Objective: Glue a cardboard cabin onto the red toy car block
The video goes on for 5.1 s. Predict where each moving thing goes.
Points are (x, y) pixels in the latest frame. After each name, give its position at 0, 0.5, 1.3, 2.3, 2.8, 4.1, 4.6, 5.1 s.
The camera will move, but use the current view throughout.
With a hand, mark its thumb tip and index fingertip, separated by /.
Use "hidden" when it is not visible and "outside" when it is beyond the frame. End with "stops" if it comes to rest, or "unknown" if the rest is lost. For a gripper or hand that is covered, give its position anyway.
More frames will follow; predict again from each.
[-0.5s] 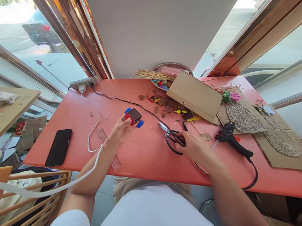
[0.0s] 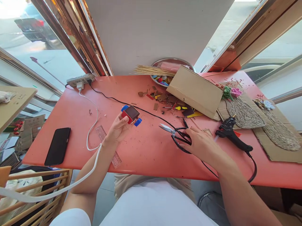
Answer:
red toy car block with blue wheels: (131, 114) (131, 115) (132, 115) (131, 115) (131, 115) (133, 119) (133, 118) (136, 121)
black-handled scissors: (177, 134) (200, 129) (184, 141) (191, 124) (194, 121) (153, 130) (156, 131) (154, 133)
left hand: (128, 116)/(130, 107) (128, 117)/(130, 108) (129, 117)/(130, 109) (129, 116)/(129, 105) (128, 117)/(130, 110) (130, 121)/(135, 110) (132, 121)/(134, 109) (135, 124)/(137, 113)
right hand: (179, 140)/(181, 140) (194, 134)/(201, 129) (178, 145)/(182, 143) (190, 118)/(182, 116) (212, 106)/(198, 111) (147, 132)/(145, 134) (149, 136)/(149, 128) (145, 138)/(150, 130)

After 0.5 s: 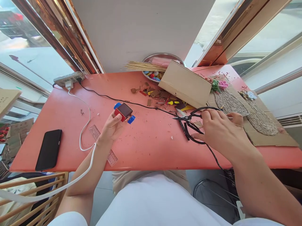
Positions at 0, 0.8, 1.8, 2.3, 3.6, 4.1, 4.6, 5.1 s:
red toy car block with blue wheels: (124, 112) (125, 112) (124, 112) (124, 112) (126, 116) (126, 115) (129, 118) (129, 118)
black-handled scissors: (193, 122) (178, 134) (184, 118) (186, 115) (147, 126) (151, 127) (148, 129) (149, 129)
left hand: (121, 113)/(123, 105) (122, 114)/(123, 106) (122, 113)/(122, 103) (121, 114)/(123, 107) (123, 118)/(128, 107) (125, 117)/(127, 106) (128, 120)/(131, 110) (128, 121)/(130, 114)
right hand: (187, 127)/(193, 121) (172, 139)/(175, 136) (182, 112)/(175, 111) (201, 97)/(189, 105) (141, 127)/(139, 131) (144, 132)/(144, 125) (140, 134)/(144, 126) (137, 132)/(147, 129)

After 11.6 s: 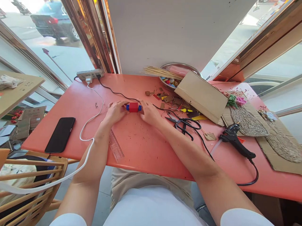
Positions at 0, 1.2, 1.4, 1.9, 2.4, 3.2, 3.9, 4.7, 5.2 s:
large cardboard sheet with red underside: (201, 96) (201, 96) (201, 96) (217, 65) (225, 81) (237, 103) stops
yellow cardboard strip with dark end: hidden hidden hidden hidden hidden (232, 103) (186, 106) (153, 118) (163, 132)
left hand: (125, 112)/(129, 104) (131, 102)/(131, 101) (150, 110)/(149, 113) (153, 118)/(147, 117) (134, 103)/(129, 102) (136, 112)/(133, 107) (162, 115)/(157, 112) (152, 103)/(146, 111) (167, 117)/(159, 123)
right hand: (140, 113)/(132, 100) (184, 141)/(172, 139) (191, 110)/(192, 97) (239, 70)/(228, 64) unknown

